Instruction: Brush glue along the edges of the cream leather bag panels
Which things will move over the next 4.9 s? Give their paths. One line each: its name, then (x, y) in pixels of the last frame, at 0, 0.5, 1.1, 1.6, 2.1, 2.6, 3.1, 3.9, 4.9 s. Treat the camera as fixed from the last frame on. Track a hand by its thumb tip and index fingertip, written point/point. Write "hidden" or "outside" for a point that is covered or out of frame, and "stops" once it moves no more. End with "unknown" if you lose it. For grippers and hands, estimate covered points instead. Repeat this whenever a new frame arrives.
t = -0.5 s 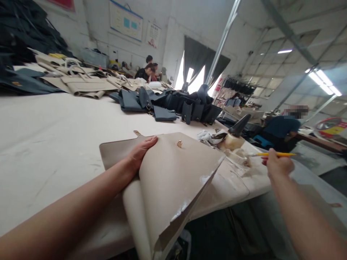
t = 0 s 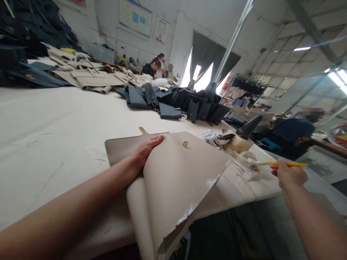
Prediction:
cream leather bag with gold clasp: (179, 182) (183, 180) (183, 181) (180, 180) (183, 183) (205, 168) (195, 183) (186, 178) (183, 182)
yellow-handled glue brush: (279, 164) (269, 203) (237, 247) (240, 195) outside outside outside (241, 203) (228, 253)
left hand: (164, 137)/(166, 139) (166, 136)/(166, 139) (166, 137)/(164, 140) (166, 137)/(164, 141) (176, 142)/(183, 137) (215, 114)/(211, 115) (183, 133)/(184, 137) (170, 141)/(175, 143) (168, 143)/(174, 142)
right hand: (275, 158)/(276, 164) (278, 197)/(283, 200) (221, 236)/(226, 245) (235, 189)/(236, 204) outside outside outside (237, 196)/(236, 207) (232, 245)/(224, 247)

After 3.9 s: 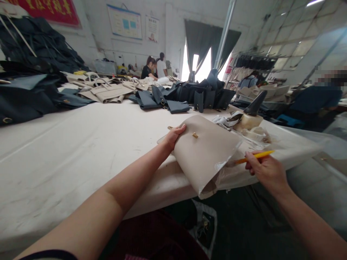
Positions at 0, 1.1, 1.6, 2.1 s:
yellow-handled glue brush: (249, 158) (242, 188) (255, 192) hidden
right hand: (245, 152)/(247, 164) (243, 178)/(240, 188) (254, 184)/(247, 198) unknown

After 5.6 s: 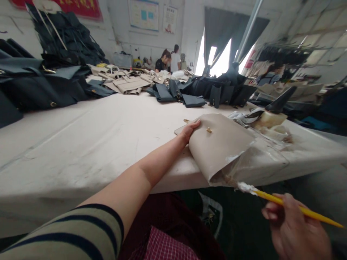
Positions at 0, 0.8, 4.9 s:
yellow-handled glue brush: hidden (253, 187) (298, 135)

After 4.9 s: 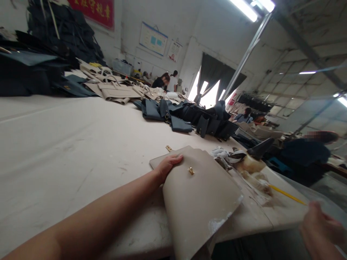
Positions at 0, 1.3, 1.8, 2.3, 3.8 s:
crumpled gray-white rag: (224, 162) (207, 236) (210, 247) hidden (194, 255)
left hand: (185, 157)/(188, 160) (191, 167)/(190, 167) (189, 168)/(189, 169) (184, 157)/(183, 157) (181, 158)/(180, 159)
right hand: (310, 199)/(311, 207) (209, 254)/(206, 229) outside/(209, 250) unknown

